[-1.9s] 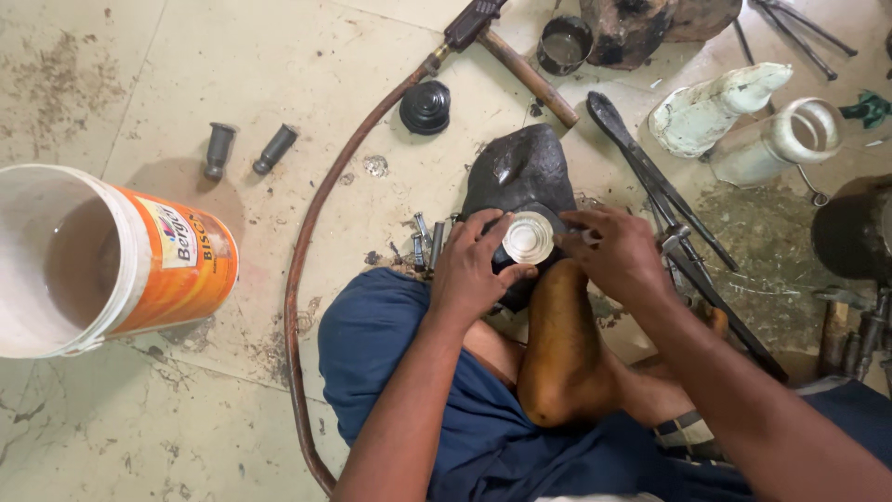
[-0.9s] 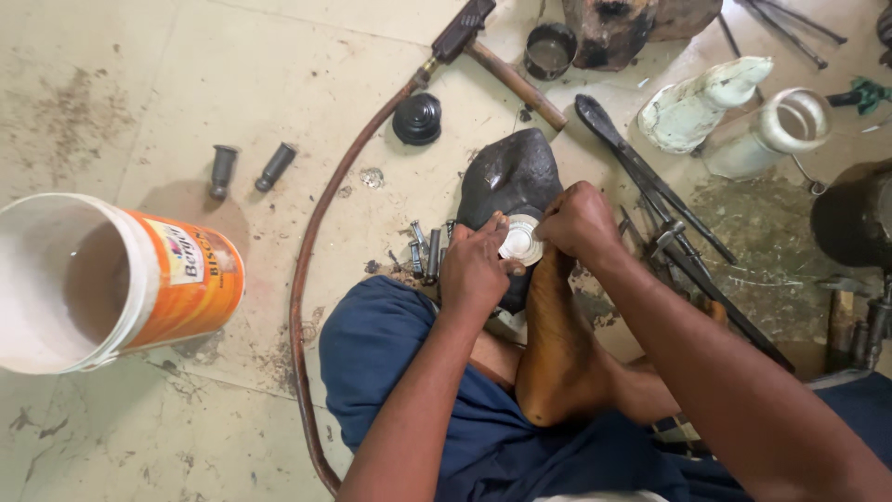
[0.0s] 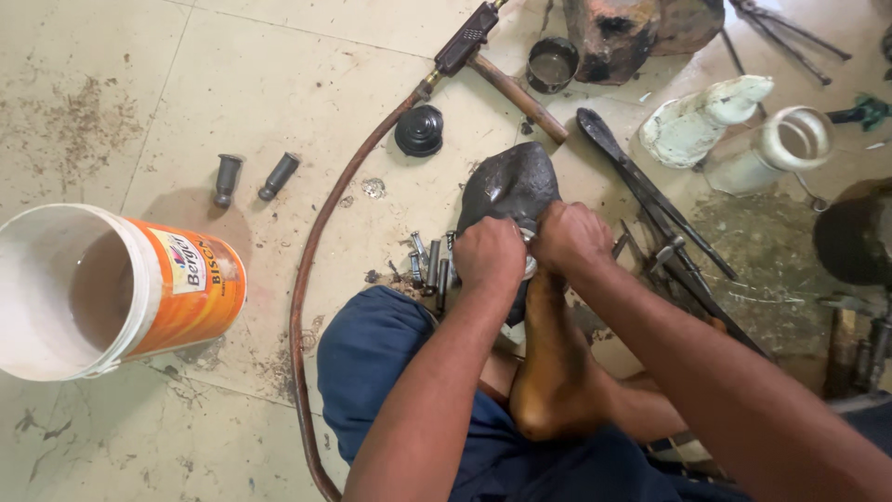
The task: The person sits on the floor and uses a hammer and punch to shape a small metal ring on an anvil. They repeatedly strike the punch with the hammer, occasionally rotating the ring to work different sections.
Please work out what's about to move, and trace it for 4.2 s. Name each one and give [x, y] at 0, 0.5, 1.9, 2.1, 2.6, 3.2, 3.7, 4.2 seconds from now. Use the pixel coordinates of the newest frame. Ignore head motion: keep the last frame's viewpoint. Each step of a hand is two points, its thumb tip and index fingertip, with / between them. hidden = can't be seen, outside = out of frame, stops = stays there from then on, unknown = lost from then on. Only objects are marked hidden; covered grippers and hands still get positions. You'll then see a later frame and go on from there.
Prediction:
left hand: [508, 222]/[502, 244] [504, 230]/[501, 240] [548, 207]/[533, 168] [518, 203]/[487, 188] [518, 199]/[489, 181] [509, 198]/[479, 183] [429, 209]/[419, 191] [461, 272]/[473, 221]
right hand: [534, 243]/[544, 235] [538, 240]/[546, 234] [601, 303]/[606, 282] [557, 238]/[561, 236] [553, 234]/[553, 231] [541, 228]/[541, 228] [760, 324]/[764, 304] [743, 347]/[735, 309]

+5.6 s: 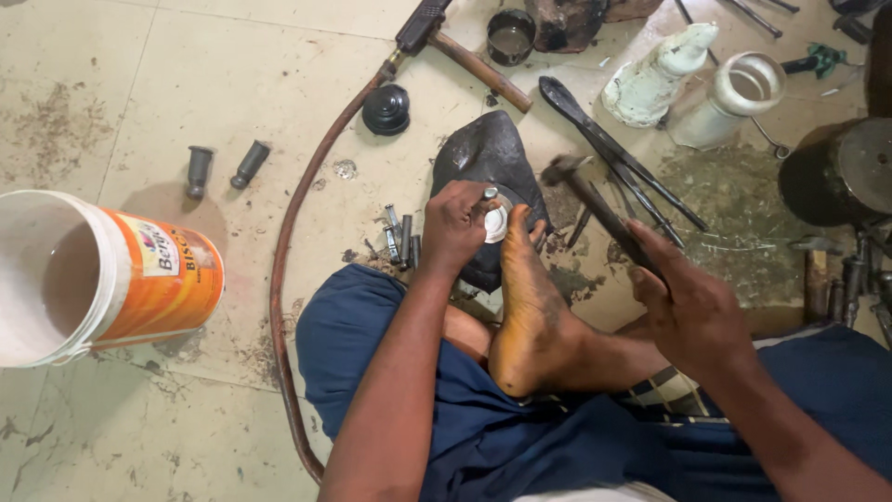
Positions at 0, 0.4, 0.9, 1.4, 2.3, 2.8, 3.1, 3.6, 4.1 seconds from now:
small hammer with long dark handle: [620, 234] [611, 224] [598, 186] [578, 211] [600, 198] [622, 200] [586, 198] [555, 200] [557, 218]
short steel punch: [489, 197] [491, 194] [496, 192] [496, 202] [506, 188] [493, 192] [495, 189] [498, 194] [500, 202]
right hand: [636, 278]/[635, 226] [623, 269]/[603, 224] [626, 246]/[616, 199] [619, 264]/[600, 214] [627, 257]/[626, 217] [647, 247]/[652, 200] [631, 257]/[619, 203] [612, 255]/[584, 203] [623, 264]/[611, 215]

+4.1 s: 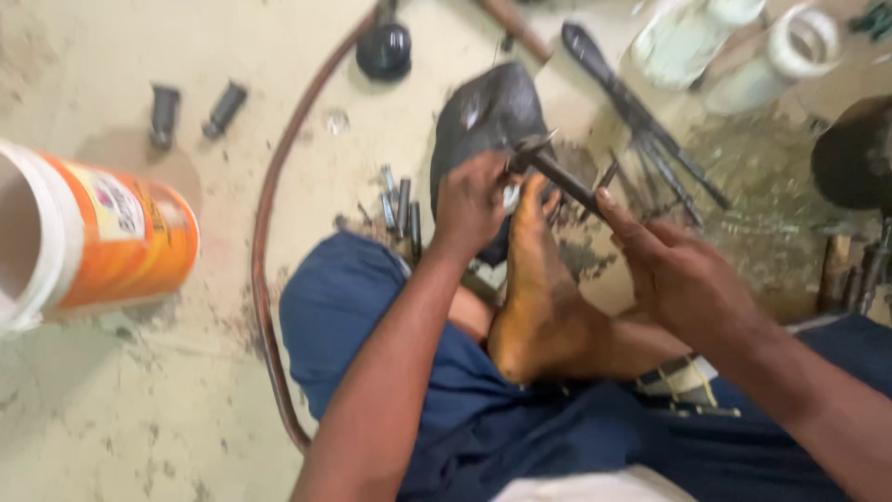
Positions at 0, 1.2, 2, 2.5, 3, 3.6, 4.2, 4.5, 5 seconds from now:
small hammer with long dark handle: [585, 197] [636, 161] [636, 165] [599, 205] [593, 218] [800, 220] [661, 202] [613, 208] [734, 207]
short steel punch: [510, 169] [519, 172] [519, 172] [513, 180] [513, 178] [428, 154] [505, 163] [506, 167] [511, 153]
left hand: [505, 170]/[514, 152] [510, 174]/[507, 152] [496, 177]/[512, 147] [500, 176]/[512, 155] [490, 184]/[511, 156] [448, 156]/[453, 144] [499, 173]/[513, 149] stops
right hand: [646, 247]/[638, 192] [666, 227]/[663, 183] [665, 240]/[664, 194] [644, 261]/[636, 207] [637, 254]/[632, 220] [698, 221]/[702, 207] [659, 245]/[671, 200] [644, 257]/[641, 204] [629, 248]/[623, 199]

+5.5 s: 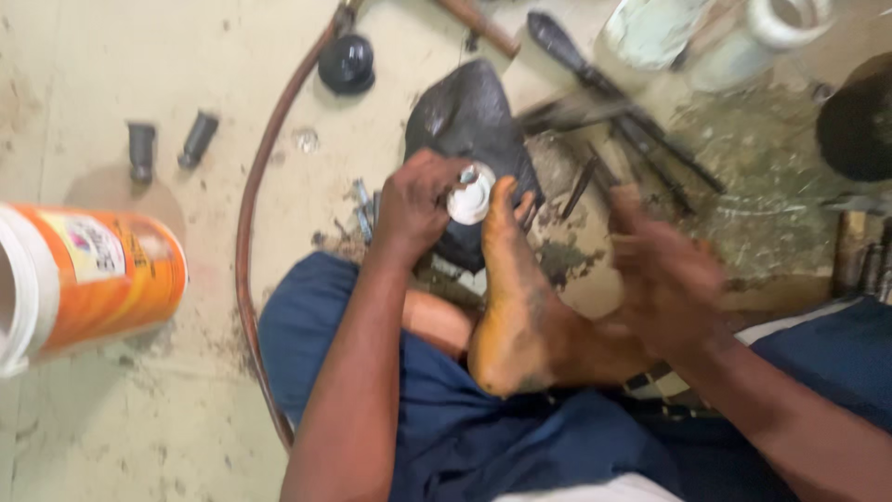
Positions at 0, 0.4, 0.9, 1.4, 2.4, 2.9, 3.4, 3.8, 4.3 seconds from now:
small hammer with long dark handle: [608, 167] [587, 206] [699, 182] [597, 185] [556, 219] [576, 220] [622, 139] [573, 201] [606, 193]
short steel punch: [466, 177] [466, 176] [470, 168] [469, 175] [470, 194] [474, 179] [479, 167] [482, 189] [480, 185]
left hand: [455, 178]/[468, 156] [459, 188]/[464, 170] [459, 190]/[471, 174] [454, 183]/[467, 164] [468, 190]/[467, 171] [463, 195]/[464, 181] [473, 195]/[468, 181] [496, 185]/[481, 169] [467, 188]/[481, 168]
right hand: [612, 245]/[611, 219] [602, 272]/[600, 255] [685, 244]/[724, 195] [628, 257]/[621, 244] [608, 266]/[590, 206] [604, 281]/[590, 245] [631, 261]/[617, 245] [616, 261]/[596, 202] [641, 253]/[632, 189]

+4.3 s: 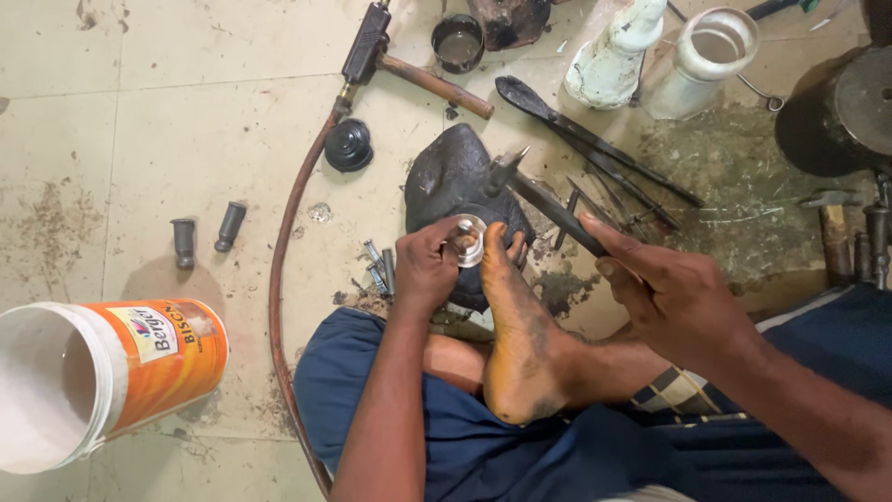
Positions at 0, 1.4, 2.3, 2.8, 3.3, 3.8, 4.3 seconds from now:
small hammer with long dark handle: [569, 224] [546, 212] [600, 227] [560, 223] [538, 229] [520, 242] [587, 211]
short steel punch: [464, 230] [459, 232] [399, 210] [457, 223] [454, 212] [453, 224] [444, 203]
left hand: [453, 234]/[463, 215] [478, 234]/[461, 232] [423, 210]/[417, 202] [461, 222]/[467, 209] [458, 216]/[462, 200] [454, 216]/[458, 206] [450, 227]/[451, 210]
right hand: [610, 274]/[590, 218] [596, 272]/[565, 225] [607, 281]/[615, 205] [596, 269]/[585, 216] [584, 274]/[567, 228] [575, 280]/[533, 239] [593, 279]/[588, 251]

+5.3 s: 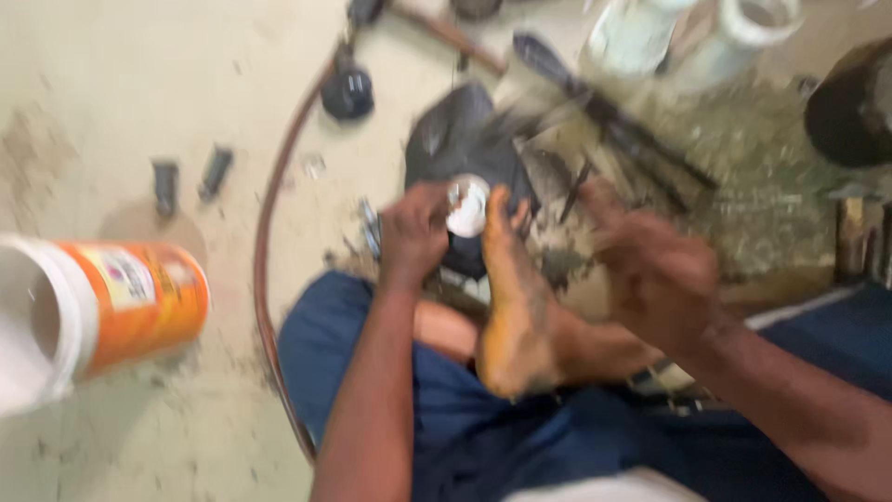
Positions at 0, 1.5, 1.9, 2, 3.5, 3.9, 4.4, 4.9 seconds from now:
small round silver dish-shaped ring: [467, 206] [494, 238] [535, 299] [582, 351] outside outside outside outside
small hammer with long dark handle: [578, 170] [685, 338] [692, 358] stops
short steel punch: [456, 194] [421, 352] stops
left hand: [450, 203]/[456, 188] [478, 261]/[489, 238] [476, 279]/[485, 274] [509, 326]/[517, 316] outside outside/[594, 474] outside/[585, 462] outside/[585, 458]
right hand: [572, 269]/[554, 240] [657, 292]/[636, 280] [698, 348]/[693, 298] [706, 371]/[689, 321] [689, 482]/[653, 441] [670, 467]/[637, 446] [665, 472]/[631, 453] [669, 472]/[632, 441]

